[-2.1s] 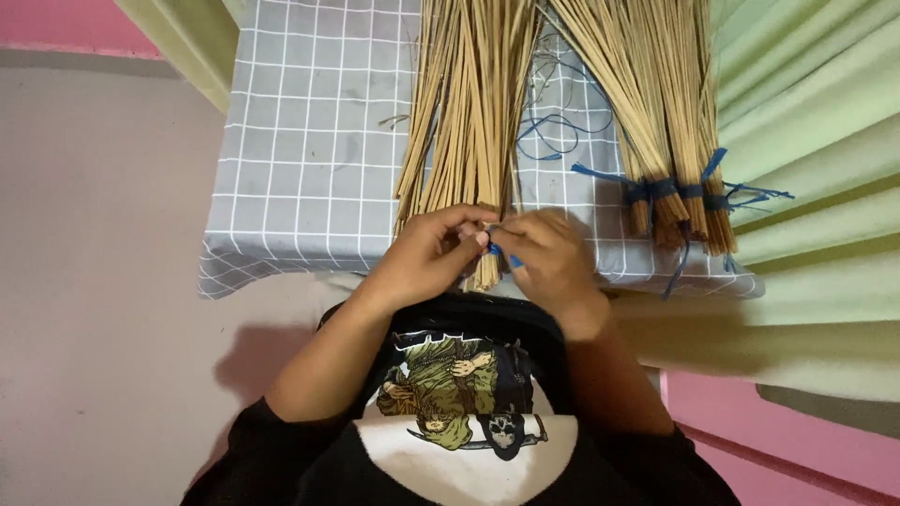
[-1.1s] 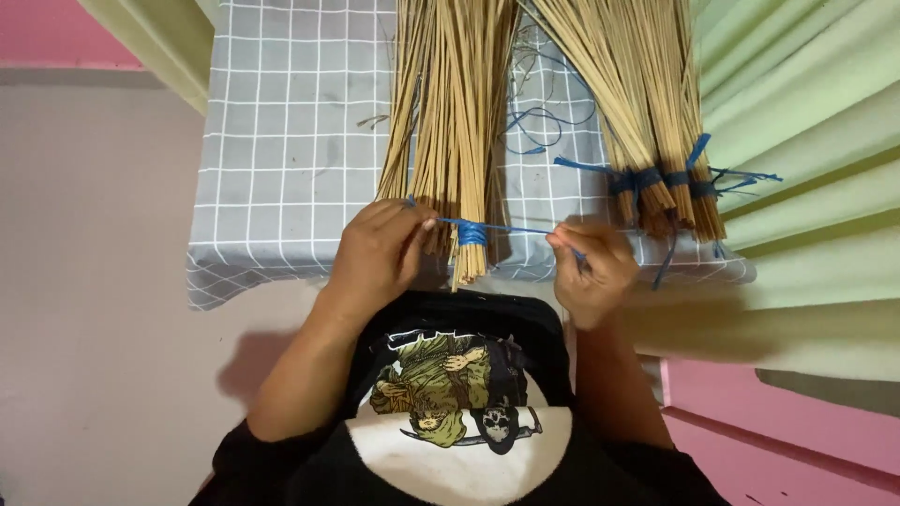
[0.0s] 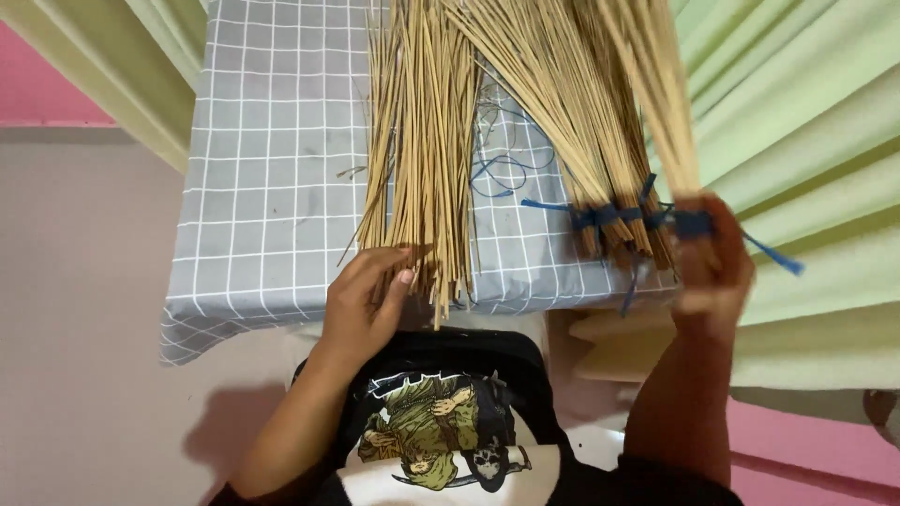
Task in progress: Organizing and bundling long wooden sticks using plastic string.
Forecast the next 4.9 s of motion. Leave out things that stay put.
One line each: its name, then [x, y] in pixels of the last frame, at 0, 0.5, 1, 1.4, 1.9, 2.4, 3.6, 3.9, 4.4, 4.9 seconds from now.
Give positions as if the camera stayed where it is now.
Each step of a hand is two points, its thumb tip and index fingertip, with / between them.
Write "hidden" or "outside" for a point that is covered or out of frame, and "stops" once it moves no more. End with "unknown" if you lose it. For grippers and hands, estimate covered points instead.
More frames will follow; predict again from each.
stick bundle tied with blue string: [664, 112] [597, 118] [576, 131] stops
pile of loose wooden sticks: [426, 141] [426, 141] [426, 141] [426, 141] [426, 141] [395, 136] [369, 142] [366, 150] stops
left hand: [408, 276]/[408, 254] [406, 272]/[408, 256] [447, 260]/[440, 212] [465, 255]/[465, 232] [357, 190]/[335, 188] [377, 209]/[369, 217] [360, 192]/[347, 195] [344, 188]/[337, 184] [348, 201]/[309, 169] [315, 203]/[309, 206]
right hand: [685, 249]/[703, 197] [603, 230]/[620, 188] [459, 293]/[456, 234] [431, 302]/[428, 257] [458, 232]/[488, 206] [385, 226]/[412, 186] [401, 218]/[402, 202] [406, 222]/[402, 198] [425, 207]/[434, 170] [436, 201]/[428, 170]

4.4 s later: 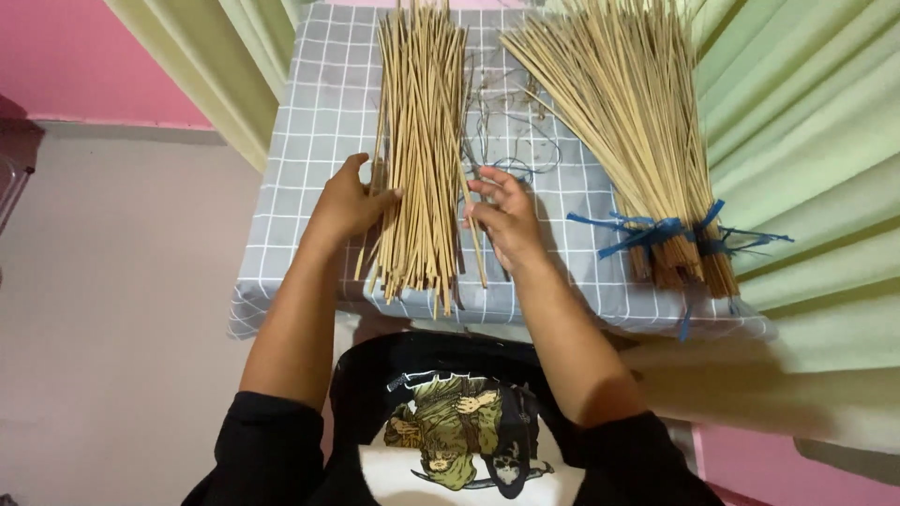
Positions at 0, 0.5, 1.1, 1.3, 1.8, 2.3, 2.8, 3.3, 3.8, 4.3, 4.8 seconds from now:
untied bunch of wooden sticks: [464, 176] [476, 164] [497, 139] [492, 143] [508, 136] [492, 128] [524, 137] [528, 182] [508, 144] [515, 152] [522, 165]
few thin wooden sticks: hidden [372, 159] [334, 122] [322, 113] [374, 97] [447, 129] [431, 124] [446, 129] [421, 128] [469, 131] [491, 137]
left hand: [397, 195]/[364, 163] [367, 195]/[360, 198] [328, 168]/[333, 182] [320, 143]/[321, 158] [357, 123]/[387, 122] [470, 186]/[467, 185] [461, 192]/[459, 199] [434, 192]/[468, 196] [449, 194]/[468, 177] [470, 212]/[487, 187] [487, 230]/[501, 197]
right hand: [471, 206]/[483, 171] [482, 201]/[477, 170] [506, 179]/[493, 164] [504, 184]/[492, 165] [505, 181]/[499, 166] [479, 209]/[483, 193] [491, 245]/[494, 245] [498, 231]/[490, 224] [457, 259]/[461, 245] [480, 248]/[480, 241] [492, 254]/[483, 247]

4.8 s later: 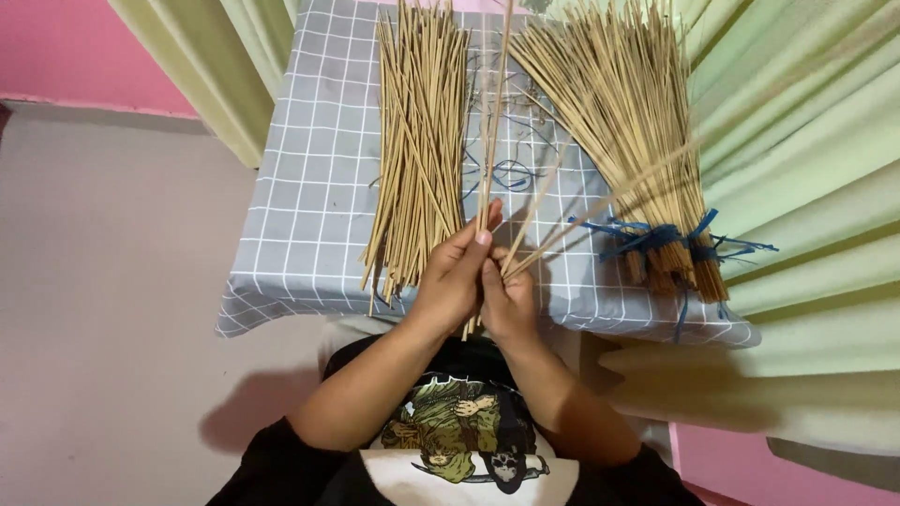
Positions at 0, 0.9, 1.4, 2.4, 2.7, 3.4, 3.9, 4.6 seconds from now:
untied bunch of wooden sticks: [520, 176] [501, 165] [611, 189] [672, 135] [662, 123] [561, 91] [503, 86] [560, 86]
few thin wooden sticks: hidden hidden hidden [384, 155] [356, 117] [437, 85] [471, 85] [497, 91]
left hand: [486, 239]/[500, 207] [489, 243]/[510, 214] [481, 247]/[505, 229] [365, 201]/[375, 192] [345, 177]/[360, 181] [455, 133]/[462, 134] [487, 155]/[490, 149] [490, 167]/[500, 157]
right hand: [488, 262]/[479, 255] [493, 274]/[471, 314] [537, 287]/[527, 308] [559, 223]/[544, 245] [568, 211]/[549, 233] [478, 215]/[464, 217] [485, 215]/[474, 229] [492, 203]/[487, 199]

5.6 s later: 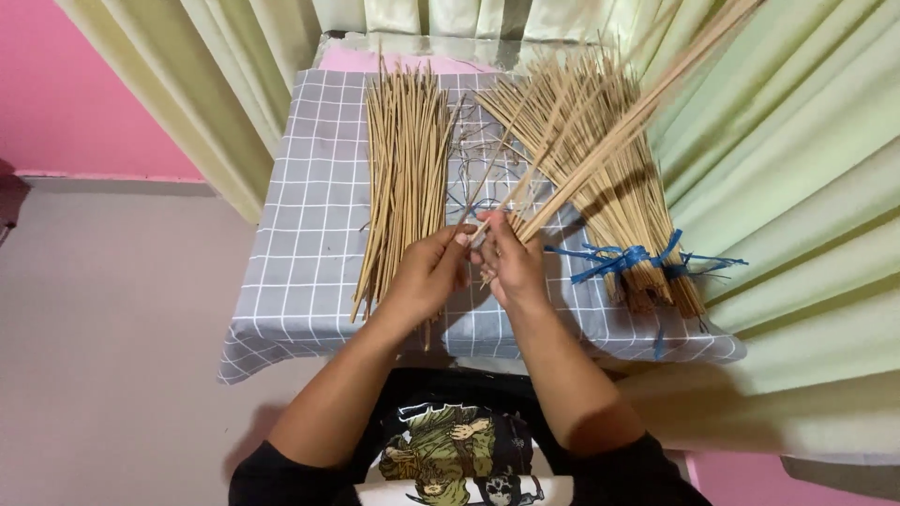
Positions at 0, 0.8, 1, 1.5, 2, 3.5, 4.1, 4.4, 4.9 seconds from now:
untied bunch of wooden sticks: [612, 141] [655, 120] [591, 117] [562, 125] [637, 131] [579, 134] [574, 137] [556, 140] [593, 143]
few thin wooden sticks: [520, 162] [409, 151] [390, 156] [532, 162] hidden hidden hidden hidden hidden
few thin wooden sticks: hidden hidden hidden hidden [378, 209] [353, 174] [287, 162] [454, 167] [470, 171]
left hand: [465, 239]/[484, 238] [415, 243]/[442, 235] [408, 248]/[435, 243] [466, 279]/[473, 286] [376, 253]/[351, 260] [341, 259]/[339, 268] [298, 250]/[305, 262] [444, 257]/[438, 270] [451, 261]/[463, 279]
right hand: [502, 209]/[481, 215] [579, 155]/[560, 159] [515, 193]/[511, 225] [490, 222]/[470, 247] [529, 209]/[533, 219] [514, 230]/[500, 256] [511, 231]/[496, 251] [465, 236]/[452, 253] [501, 225]/[485, 226]

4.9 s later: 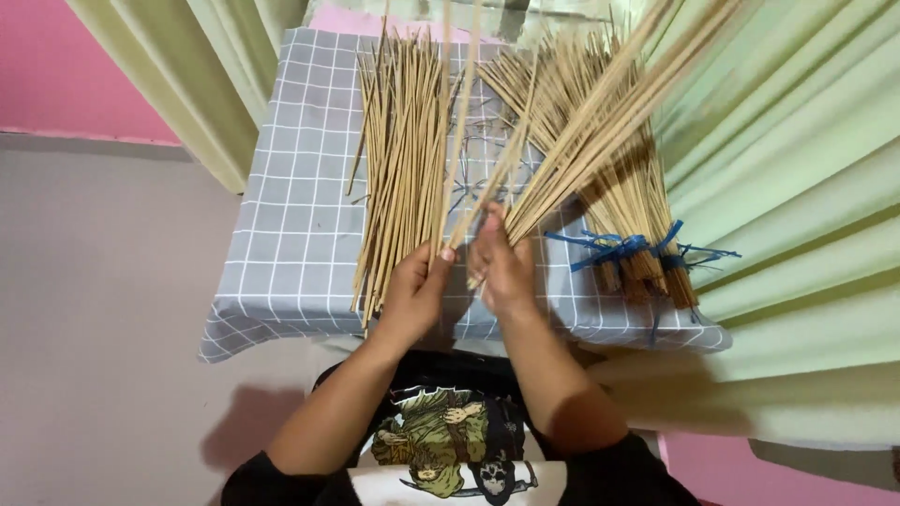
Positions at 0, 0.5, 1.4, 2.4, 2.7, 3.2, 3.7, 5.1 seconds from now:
untied bunch of wooden sticks: [598, 129] [598, 141] [611, 149] [598, 139] [597, 148] [611, 124] [574, 135] [570, 125]
few thin wooden sticks: [468, 155] [456, 151] [456, 139] [450, 158] [552, 183] hidden hidden hidden
few thin wooden sticks: hidden hidden hidden hidden hidden hidden [363, 173] [315, 144]
left hand: [446, 249]/[459, 268] [448, 258]/[458, 280] [439, 262]/[454, 276] [439, 270]/[460, 286] [484, 288]/[478, 298] [381, 248]/[370, 244] [356, 181]/[350, 185] [314, 178]/[326, 187]
right hand: [499, 213]/[482, 213] [500, 217]/[491, 235] [524, 209]/[503, 208] [516, 213]/[503, 216] [491, 238]/[484, 252] [499, 226]/[491, 224] stops

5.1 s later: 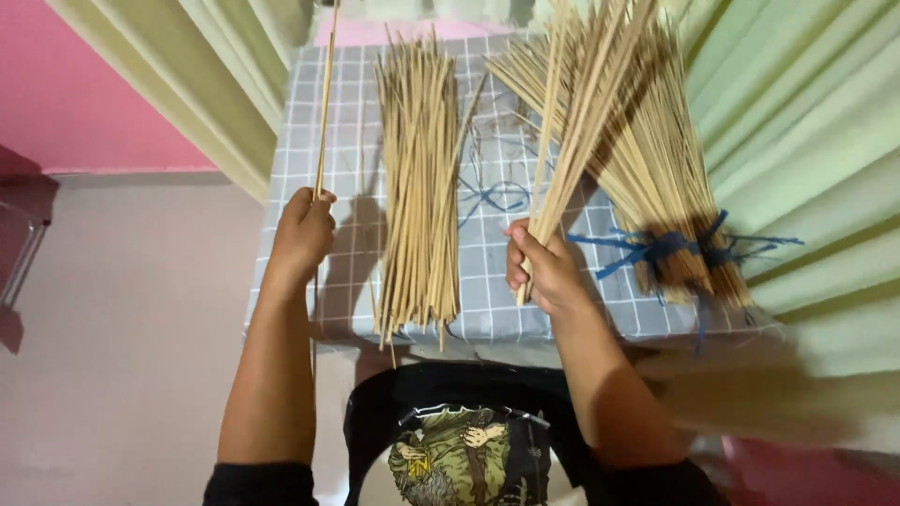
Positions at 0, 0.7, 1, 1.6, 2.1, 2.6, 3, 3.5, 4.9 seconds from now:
untied bunch of wooden sticks: [586, 112] [581, 106] [571, 130] [513, 143] [693, 138] [611, 91] [634, 81] [636, 69] [665, 98]
few thin wooden sticks: [321, 162] [445, 178] [503, 199] [410, 201] hidden hidden hidden hidden hidden
few thin wooden sticks: hidden hidden hidden hidden [376, 250] [376, 235] [386, 219] [369, 202] [321, 207]
left hand: [323, 196]/[336, 203] [426, 243]/[442, 250] [471, 278]/[490, 279] [418, 239]/[432, 220] [391, 287]/[375, 294] [377, 269]/[368, 274] [379, 267]/[370, 266] [361, 264]/[351, 263] [314, 259]/[316, 256]
right hand: [519, 228]/[511, 231] [521, 222]/[499, 218] [489, 232]/[482, 246] [445, 312]/[449, 304] [568, 220]/[561, 254] [527, 219]/[524, 237] [532, 224]/[526, 241] [530, 225]/[525, 240] [553, 216]/[536, 233]

